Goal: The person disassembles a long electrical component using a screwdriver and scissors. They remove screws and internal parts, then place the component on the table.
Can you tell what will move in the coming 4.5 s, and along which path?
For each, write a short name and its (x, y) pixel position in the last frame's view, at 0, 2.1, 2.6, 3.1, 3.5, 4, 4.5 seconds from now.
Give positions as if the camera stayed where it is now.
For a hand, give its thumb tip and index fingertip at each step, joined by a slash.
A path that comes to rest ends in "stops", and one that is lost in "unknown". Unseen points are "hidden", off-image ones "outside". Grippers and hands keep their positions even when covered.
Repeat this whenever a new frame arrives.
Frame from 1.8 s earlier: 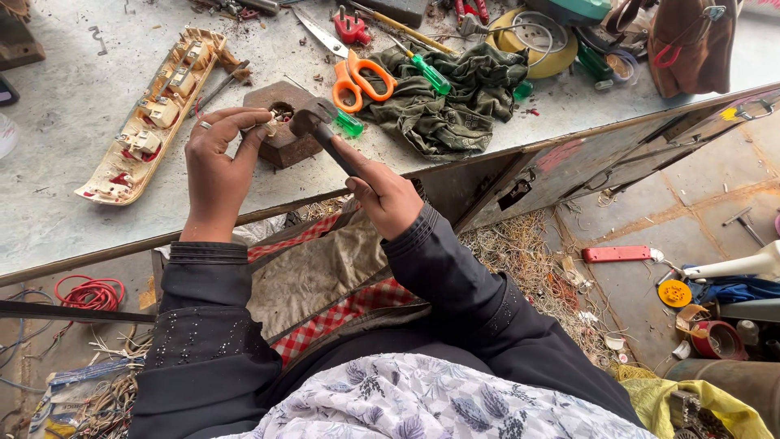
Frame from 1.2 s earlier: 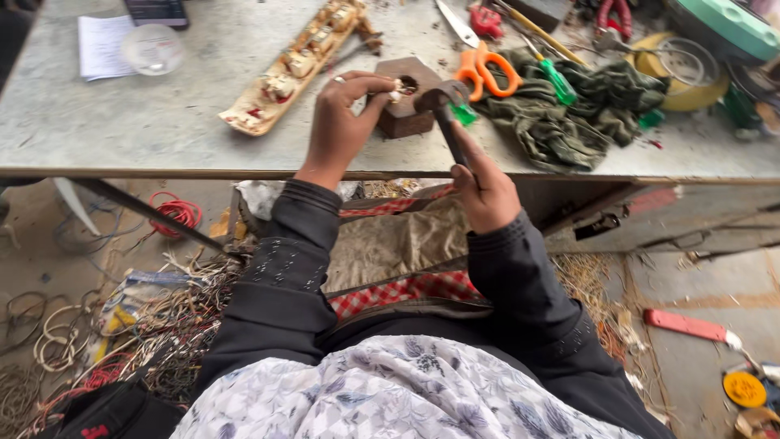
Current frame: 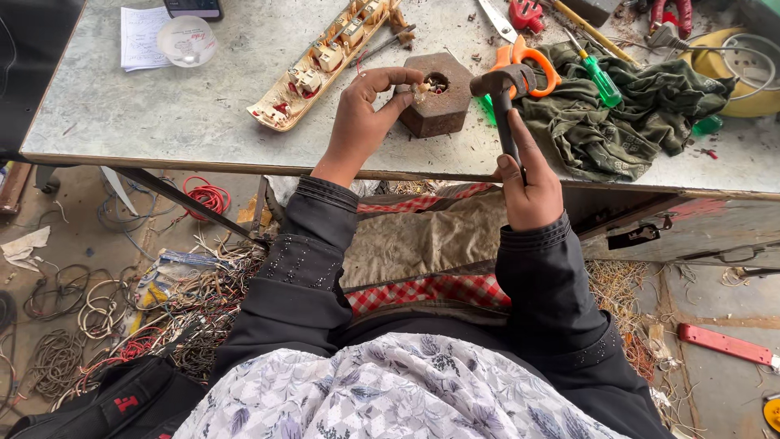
long cream power strip with red sockets: (323, 61) (330, 44) (322, 46) (298, 93) (312, 109) stops
hammer with dark handle: (506, 124) (639, 122) stops
small metal terminal with red wire: (422, 89) (357, 92) (357, 92) (360, 113) hidden hidden hidden
left hand: (412, 97)/(417, 80) (318, 100)/(275, 71) (298, 151)/(292, 122) (312, 180)/(264, 143) (333, 181)/(298, 142) (260, 97)/(255, 102) (253, 103)/(248, 112)
right hand: (504, 159)/(517, 115) outside (430, 188)/(425, 171) (372, 97)/(362, 93) (441, 21)/(416, 12) outside outside

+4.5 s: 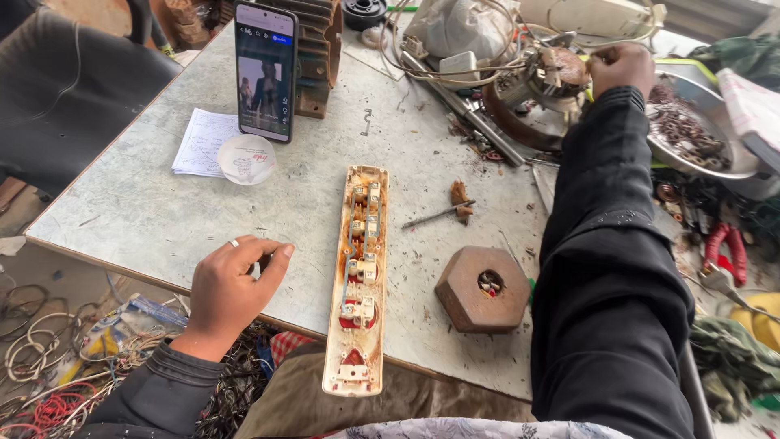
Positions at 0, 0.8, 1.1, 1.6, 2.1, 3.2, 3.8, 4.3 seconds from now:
left hand: (287, 249)/(279, 254) (282, 238)/(274, 244) (278, 241)/(272, 249) (278, 240)/(271, 247) (278, 243)/(272, 248) (274, 235)/(265, 242) (267, 253)/(257, 259) (272, 239)/(264, 248)
right hand: (595, 60)/(597, 51) (640, 33)/(640, 22) (612, 47)/(597, 33) (604, 51)/(591, 39) (617, 44)/(604, 34) outside (647, 38)/(668, 28) (606, 58)/(622, 58)

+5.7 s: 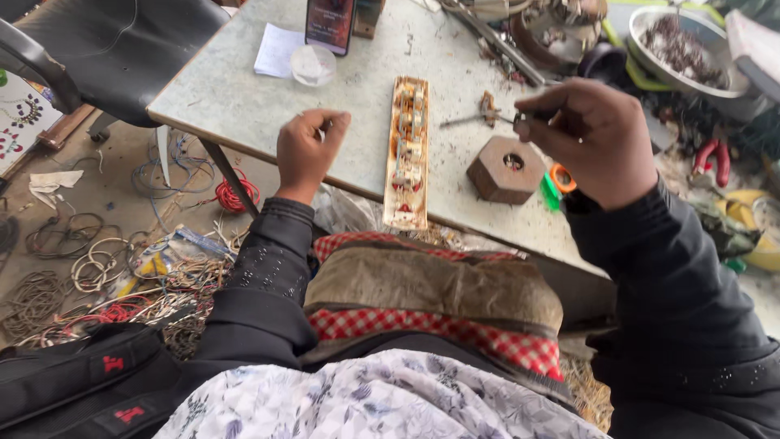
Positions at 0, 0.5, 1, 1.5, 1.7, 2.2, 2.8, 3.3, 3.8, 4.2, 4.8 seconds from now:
orange-handled scissors: (561, 178) (561, 178) (561, 178) (561, 178) (561, 178) (561, 178) (583, 163) (650, 196) (587, 319) (514, 346) (515, 347)
small metal terminal with red wire: (522, 119) (495, 335) (481, 359) (476, 355) (470, 343) (497, 335) (478, 344) (451, 318) (430, 297) (420, 292) (436, 312)
left hand: (345, 117)/(340, 119) (474, 322)/(483, 271) (462, 373)/(458, 363) (468, 390)/(479, 351) (464, 346)/(460, 343) (478, 351)/(489, 341) (474, 351)/(483, 350) (441, 323)/(443, 298) (417, 305)/(421, 283) (399, 297)/(409, 280) (420, 316)/(431, 303)
right hand: (524, 127)/(525, 113) (512, 330)/(484, 330) (500, 348)/(477, 344) (494, 345)/(472, 342) (503, 327)/(478, 321) (598, 190)/(599, 193) (573, 179)/(601, 178) (643, 217)/(625, 208) (558, 312)/(572, 292) (504, 370)/(532, 334) (498, 364)/(533, 335)

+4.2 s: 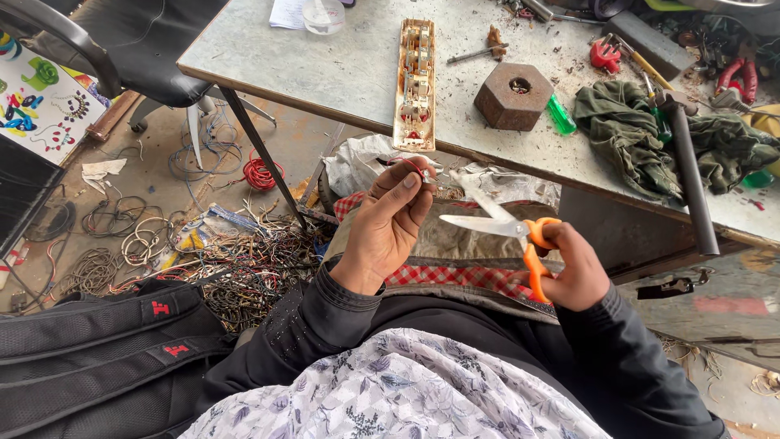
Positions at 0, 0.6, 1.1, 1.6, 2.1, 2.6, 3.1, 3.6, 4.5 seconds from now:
orange-handled scissors: (522, 230) (522, 230) (526, 228) (518, 232) (520, 233) (519, 232) (517, 232) (512, 227) (524, 207)
small metal terminal with red wire: (427, 174) (443, 191) (479, 217) (477, 210) (485, 220) hidden hidden hidden (474, 210)
left hand: (408, 180)/(416, 166) (429, 196)/(438, 184) (461, 225)/(466, 206) (457, 218)/(461, 205) (468, 229)/(474, 213) (471, 232)/(479, 219) (467, 229)/(473, 217) (470, 228)/(475, 217) (462, 215)/(469, 204)
right hand: (518, 273)/(542, 235) (511, 268)/(543, 234) (510, 268)/(546, 232) (506, 266)/(541, 245) (496, 274)/(541, 245) (498, 272)/(543, 234) (503, 266)/(541, 248) (492, 278)/(533, 235) (517, 251)/(527, 226)

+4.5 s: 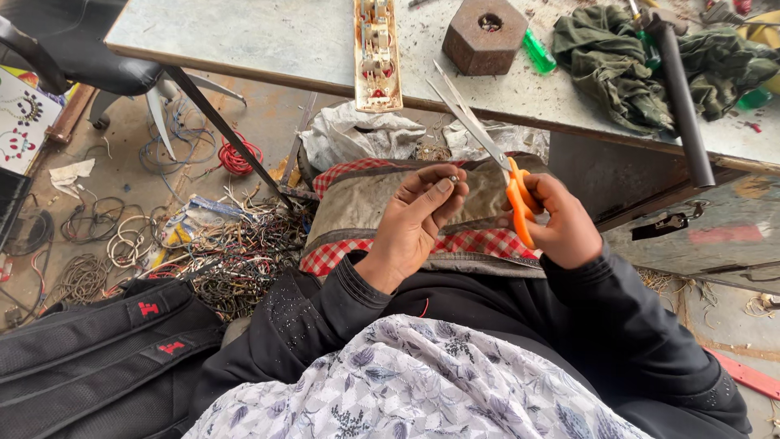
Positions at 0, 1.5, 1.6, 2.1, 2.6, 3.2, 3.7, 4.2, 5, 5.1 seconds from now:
long cream power strip with red sockets: (377, 49) (377, 49) (377, 49) (373, 39) (428, 49) (532, 120) (380, 173) (449, 212) (439, 195) (414, 190)
orange-handled scissors: (508, 168) (597, 134) (606, 129) (590, 87) (577, 84) (582, 79) stops
left hand: (441, 186)/(448, 173) (513, 61)/outside (462, 64)/outside (327, 86)/(334, 59) (293, 115)/(352, 102) (358, 161)/(360, 103) (260, 148)/(317, 109) (456, 222)/(460, 173) (435, 204)/(445, 139) (409, 193)/(404, 135)
right hand: (506, 216)/(514, 188) (594, 176)/(600, 162) (600, 176)/(616, 157) (576, 127)/(609, 115) (565, 129)/(585, 102) (651, 115)/(658, 85) (497, 210)/(492, 180) (449, 241)/(465, 184) (504, 179)/(507, 146) (546, 125)/(556, 100)

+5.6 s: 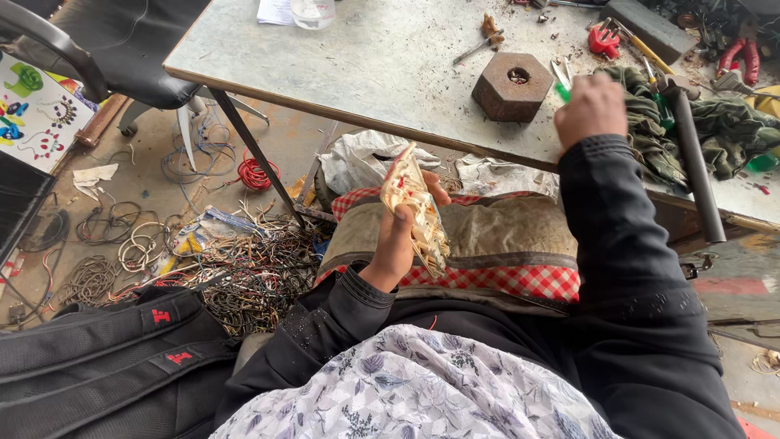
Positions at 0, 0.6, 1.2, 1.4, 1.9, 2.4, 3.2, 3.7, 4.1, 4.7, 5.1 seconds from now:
long cream power strip with red sockets: (416, 210) (401, 205) (406, 211) (403, 208) (435, 201) (425, 207) (422, 211) (417, 210) (420, 210) (425, 211) (433, 208)
green-handled screwdriver: (563, 91) (476, 259) (472, 264) (472, 264) (481, 259) (488, 247) (494, 250) (493, 251) (495, 251) (503, 249) (510, 255)
left hand: (398, 210)/(434, 179) (351, 191)/(422, 173) (360, 201)/(432, 181) (363, 211)/(433, 183) (429, 223)/(444, 191) (414, 214)/(437, 177) (397, 217)/(441, 187) (389, 220)/(433, 182) (397, 225)/(431, 176) (398, 230)/(436, 175) (409, 219)/(446, 164)
right hand: (572, 98)/(579, 84) (494, 267)/(474, 256) (490, 264)/(459, 265) (493, 262)/(458, 269) (482, 277)/(469, 245) (492, 264)/(486, 232) (486, 265)/(492, 230) (493, 266)/(488, 233) (494, 268)/(489, 233) (509, 271)/(502, 237) (512, 273)/(509, 244)

